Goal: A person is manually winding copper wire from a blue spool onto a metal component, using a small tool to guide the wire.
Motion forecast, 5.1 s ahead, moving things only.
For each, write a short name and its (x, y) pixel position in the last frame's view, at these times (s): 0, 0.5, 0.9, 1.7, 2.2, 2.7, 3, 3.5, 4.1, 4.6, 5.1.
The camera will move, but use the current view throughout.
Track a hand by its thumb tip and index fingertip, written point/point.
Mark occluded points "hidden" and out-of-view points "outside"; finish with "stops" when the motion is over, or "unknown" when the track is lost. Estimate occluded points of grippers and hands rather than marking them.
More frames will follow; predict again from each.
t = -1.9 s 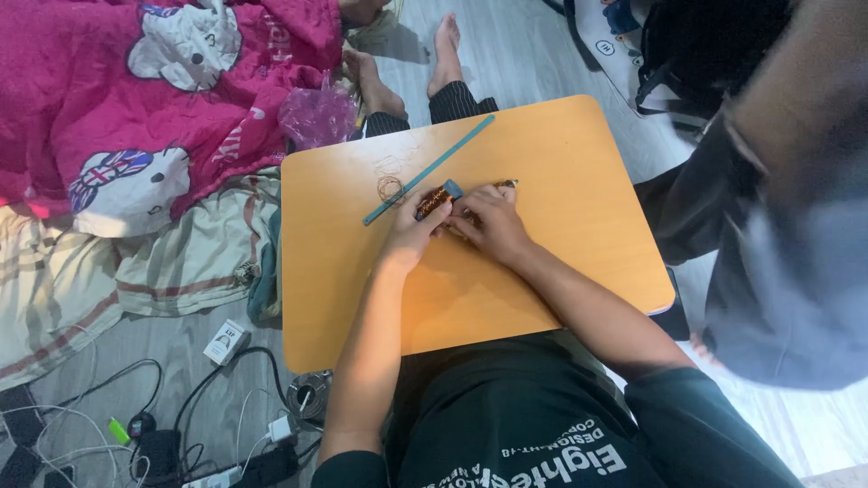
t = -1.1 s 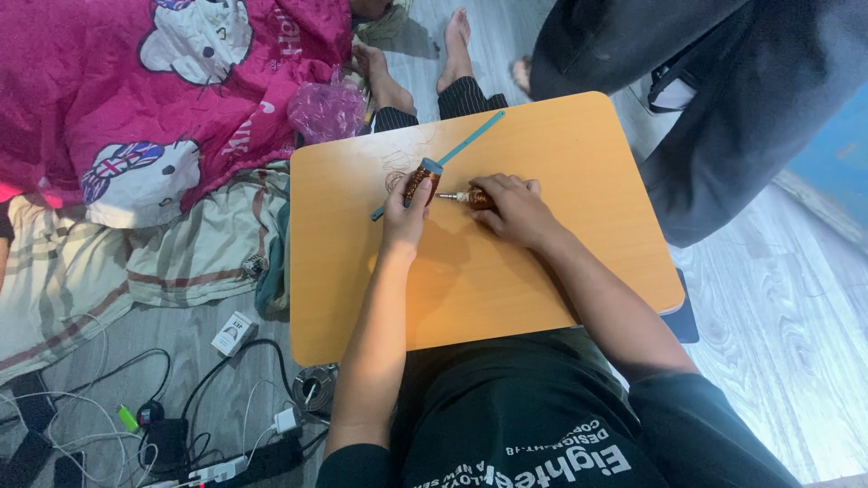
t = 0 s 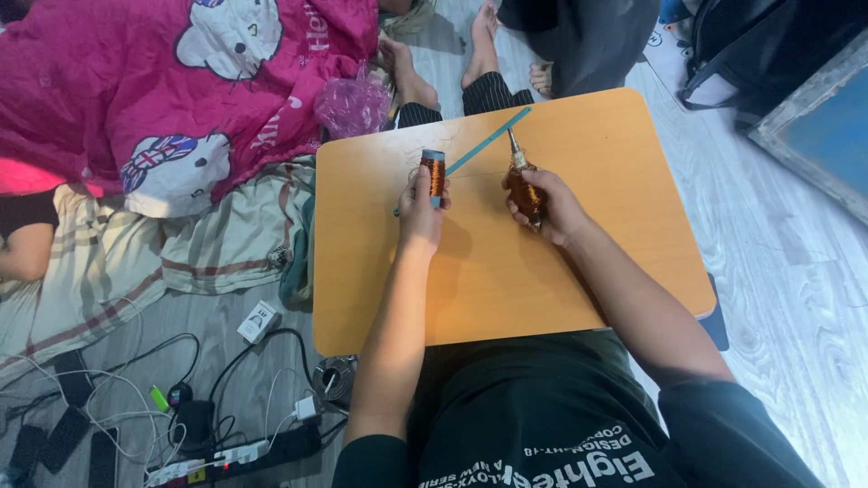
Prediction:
blue tube spool wound with copper wire: (431, 178) (421, 177) (414, 175) (395, 175) (388, 174) (382, 176) (378, 177) (391, 173) (379, 176) (371, 177) (364, 177)
metal spindle wound with copper wire: (526, 190) (536, 187) (541, 185) (551, 182) (567, 173) (575, 169) (583, 168) (579, 165) (585, 166) (591, 160) (590, 157)
left hand: (424, 167)/(438, 173) (408, 166)/(426, 171) (400, 165)/(418, 166) (375, 167)/(399, 172) (370, 168)/(392, 170) (364, 171)/(387, 171) (357, 172)/(382, 174) (371, 166)/(393, 169) (357, 175)/(384, 173) (349, 176)/(379, 174) (342, 177)/(373, 173)
right hand: (522, 169)/(509, 179) (524, 178)/(527, 167) (537, 158)/(519, 164) (540, 155)/(534, 165) (561, 138)/(546, 153) (560, 154)/(565, 158) (558, 156)/(569, 151) (556, 172)/(587, 141) (590, 139)/(590, 135) (574, 165)/(600, 144) (577, 145)/(590, 142)

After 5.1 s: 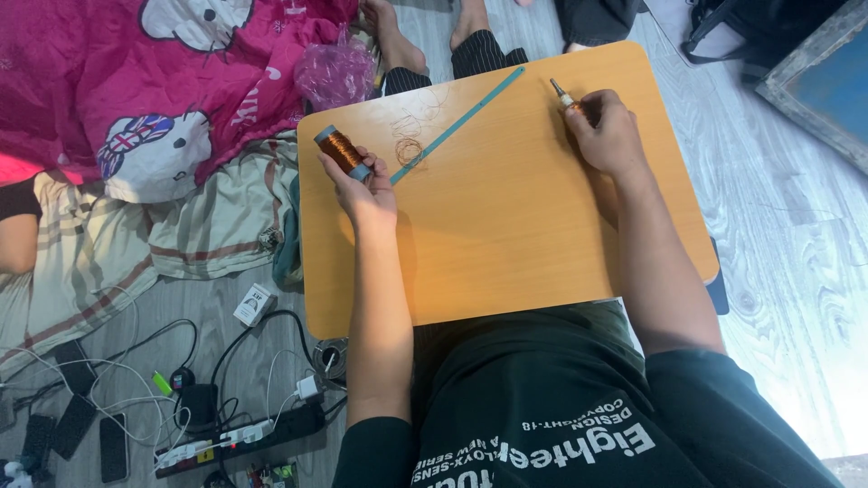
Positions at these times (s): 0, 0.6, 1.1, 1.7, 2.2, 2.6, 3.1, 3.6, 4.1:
blue tube spool wound with copper wire: (343, 153) (346, 156) (358, 149) (368, 147) (417, 149) stops
metal spindle wound with copper wire: (583, 121) (603, 113) (598, 108) (596, 112) stops
dark blue smartphone: (717, 289) (717, 289) (717, 289) (717, 289) (717, 289) (717, 289) (692, 302) (649, 334) hidden
left hand: (320, 154)/(352, 148) (321, 155)/(352, 151) (331, 144)/(362, 132) (342, 143)/(372, 131) (398, 141)/(423, 140) (394, 140)/(422, 138) (390, 141)/(420, 141) (394, 141)/(423, 141) (398, 141)/(427, 141)
right hand: (568, 108)/(583, 104) (574, 106)/(599, 97) (580, 105)/(604, 100) (593, 89)/(613, 105) (535, 117)/(537, 114) (813, 193)/(780, 219) (672, 321)/(675, 293) (660, 378)/(640, 352) (609, 316)/(606, 311)

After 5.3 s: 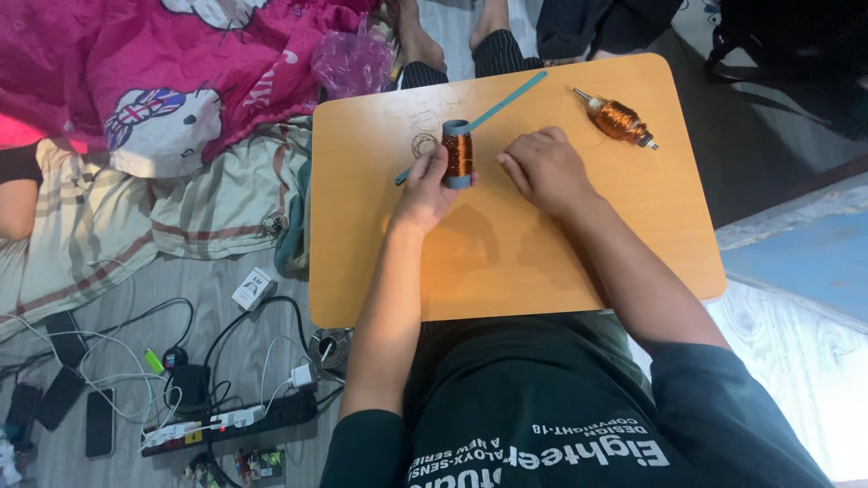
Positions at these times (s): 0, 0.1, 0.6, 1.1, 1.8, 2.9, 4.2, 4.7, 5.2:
blue tube spool wound with copper wire: (458, 153) (460, 153) (437, 161) (430, 163) (422, 171) (408, 171) (407, 171) (414, 170) (424, 166)
left hand: (442, 148)/(460, 145) (442, 144)/(460, 136) (433, 146)/(452, 145) (414, 141)/(447, 147) (410, 144)/(441, 143) (402, 152)/(427, 159) (400, 153)/(426, 157) (403, 154)/(430, 147) (409, 166)/(417, 138)
right hand: (501, 157)/(512, 162) (501, 159)/(509, 161) (504, 153)/(514, 162) (479, 169)/(489, 176) (462, 172)/(473, 179) (445, 169)/(454, 174) (440, 165)/(437, 164) (461, 142)/(459, 145) (469, 135)/(466, 139)

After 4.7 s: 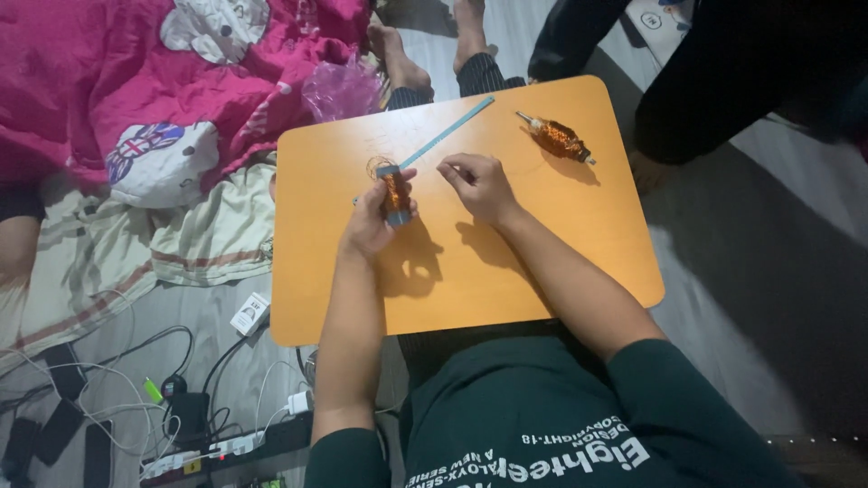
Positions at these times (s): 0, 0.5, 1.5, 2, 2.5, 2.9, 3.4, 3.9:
blue tube spool wound with copper wire: (395, 194) (403, 190) (416, 175) (428, 190) (422, 182) (429, 183) (387, 158) (414, 177)
left hand: (382, 179)/(409, 172) (388, 191)/(395, 164) (415, 184)/(398, 152) (415, 198)/(416, 172) (411, 192)/(410, 179) (420, 195)/(423, 164) (391, 168)/(381, 144) (419, 192)/(413, 161)
right hand: (436, 166)/(435, 169) (443, 160)/(441, 163) (442, 178)/(434, 182) (439, 172)/(449, 170) (442, 176)/(445, 179) (434, 183)/(454, 188) (439, 188)/(436, 184) (446, 174)/(434, 176)

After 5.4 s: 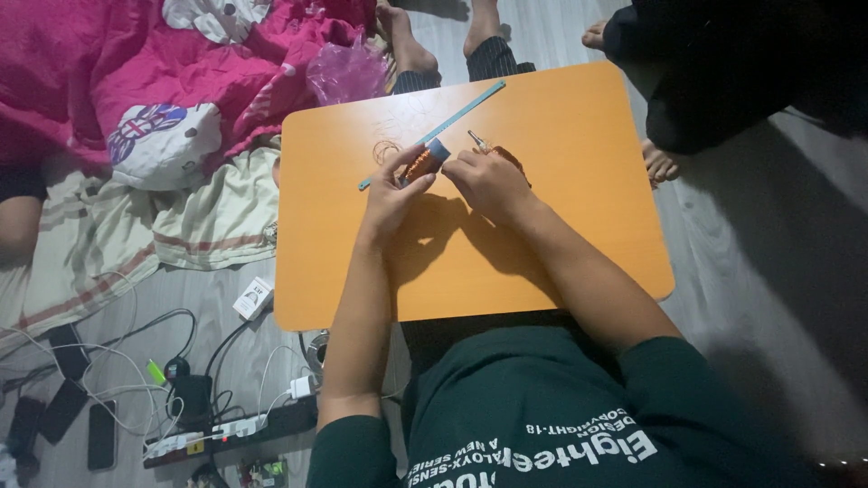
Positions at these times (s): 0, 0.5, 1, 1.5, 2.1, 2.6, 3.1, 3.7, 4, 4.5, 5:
blue tube spool wound with copper wire: (423, 163) (427, 165) (428, 172) (418, 171) (413, 171) (415, 171) (409, 171) (398, 164) stops
metal spindle wound with copper wire: (503, 161) (503, 161) (503, 161) (503, 161) (503, 161) (503, 161) (503, 161) (503, 161) (503, 161) (492, 160) (485, 162)
left hand: (435, 178)/(420, 141) (419, 174)/(418, 154) (446, 196)/(438, 165) (437, 187)/(424, 148) (434, 184)/(430, 148) (437, 177)/(430, 159) (430, 179)/(421, 160) (424, 172)/(400, 150) (419, 169)/(397, 149) (422, 171)/(401, 147) (427, 172)/(410, 162)

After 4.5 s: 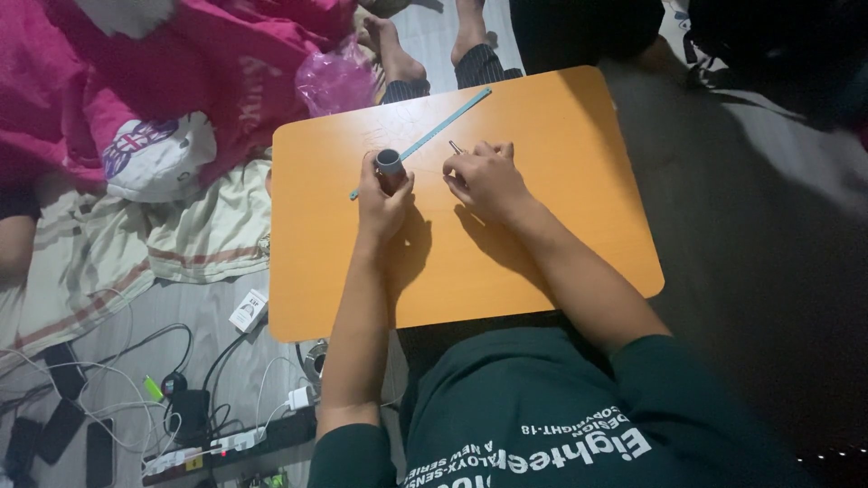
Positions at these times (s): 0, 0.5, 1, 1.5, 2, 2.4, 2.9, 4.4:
blue tube spool wound with copper wire: (389, 169) (386, 176) (387, 175) (383, 174) (381, 174) (381, 175) (377, 174) (413, 176)
metal spindle wound with copper wire: (475, 165) (471, 167) (471, 168) (494, 148) (536, 121) (553, 112) stops
left hand: (413, 178)/(392, 155) (418, 179)/(401, 170) (417, 179)/(394, 166) (412, 177)/(387, 161) (409, 178)/(387, 163) (409, 176)/(386, 164) (405, 175)/(385, 163) (432, 193)/(416, 153)
right hand: (449, 181)/(448, 174) (445, 184)/(446, 179) (453, 173)/(456, 160) (473, 158)/(478, 137) (516, 118)/(531, 99) (559, 95)/(558, 88) (553, 92)/(557, 110) (445, 174)/(441, 183)

